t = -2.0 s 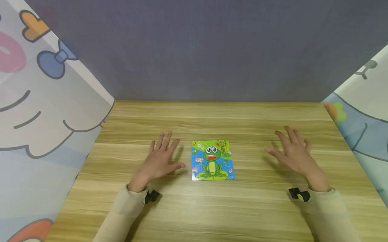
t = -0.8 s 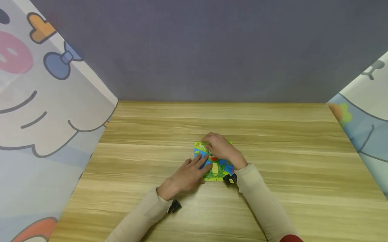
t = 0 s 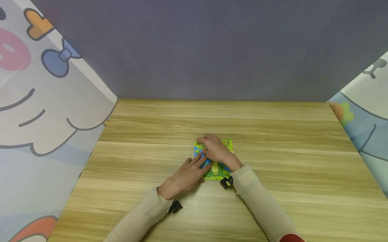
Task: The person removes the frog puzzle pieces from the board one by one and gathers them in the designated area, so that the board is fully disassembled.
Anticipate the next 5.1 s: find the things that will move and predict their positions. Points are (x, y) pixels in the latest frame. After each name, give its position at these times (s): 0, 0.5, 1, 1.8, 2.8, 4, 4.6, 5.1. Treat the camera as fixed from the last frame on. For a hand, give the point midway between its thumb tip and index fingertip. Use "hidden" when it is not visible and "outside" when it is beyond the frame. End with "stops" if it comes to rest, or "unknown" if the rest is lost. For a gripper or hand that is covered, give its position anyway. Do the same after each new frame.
green and blue corner puzzle piece with white flower: (201, 147) (201, 147) (201, 146) (203, 146) (205, 146) (239, 133) (256, 138) (258, 139)
right hand: (198, 148) (197, 148) (198, 147) (202, 146) (207, 146) (245, 129) (263, 134) (264, 136)

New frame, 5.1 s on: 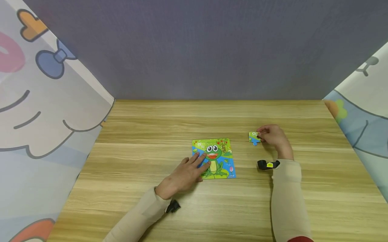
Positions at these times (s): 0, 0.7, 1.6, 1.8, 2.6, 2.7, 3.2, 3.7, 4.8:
right hand: (261, 134) (261, 133) (221, 137) (215, 141) (205, 149) (205, 149) (204, 151) (205, 150) (215, 146)

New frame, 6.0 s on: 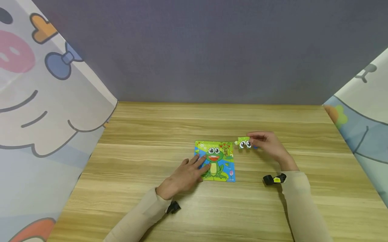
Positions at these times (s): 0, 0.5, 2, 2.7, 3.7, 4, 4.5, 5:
puzzle piece with frog eyes: (244, 143) (262, 143) (272, 142) stops
right hand: (250, 139) (270, 140) (280, 139) (277, 135) (236, 139) (225, 146) (221, 154) (221, 157)

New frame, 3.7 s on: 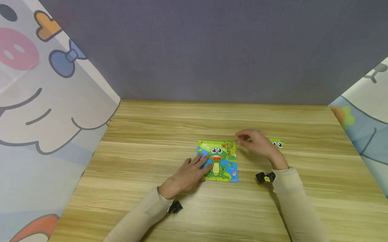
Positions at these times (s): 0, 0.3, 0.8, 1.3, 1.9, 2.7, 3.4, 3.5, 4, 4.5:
green corner puzzle piece with fruit tree: (229, 148) (229, 148) (230, 148) (229, 149) (229, 149) (229, 147) (228, 149) (228, 149) (240, 144) (271, 140)
right hand: (239, 140) (228, 147) (224, 154) (224, 157) (224, 157) (224, 150) (228, 148) (228, 147) (245, 141) (277, 138)

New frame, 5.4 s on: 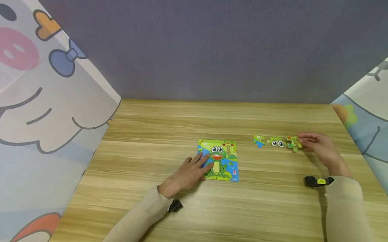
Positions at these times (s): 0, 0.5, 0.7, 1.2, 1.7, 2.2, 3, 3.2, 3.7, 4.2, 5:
right hand: (303, 139) (302, 140) (303, 140) (304, 140) (293, 135) (261, 136) (214, 153) (209, 157) (205, 159) stops

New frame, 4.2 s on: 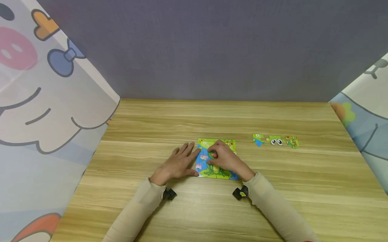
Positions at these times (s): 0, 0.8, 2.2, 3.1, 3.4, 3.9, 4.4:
right hand: (207, 160) (207, 160) (209, 155) (207, 157) (207, 157) (208, 157) (211, 153)

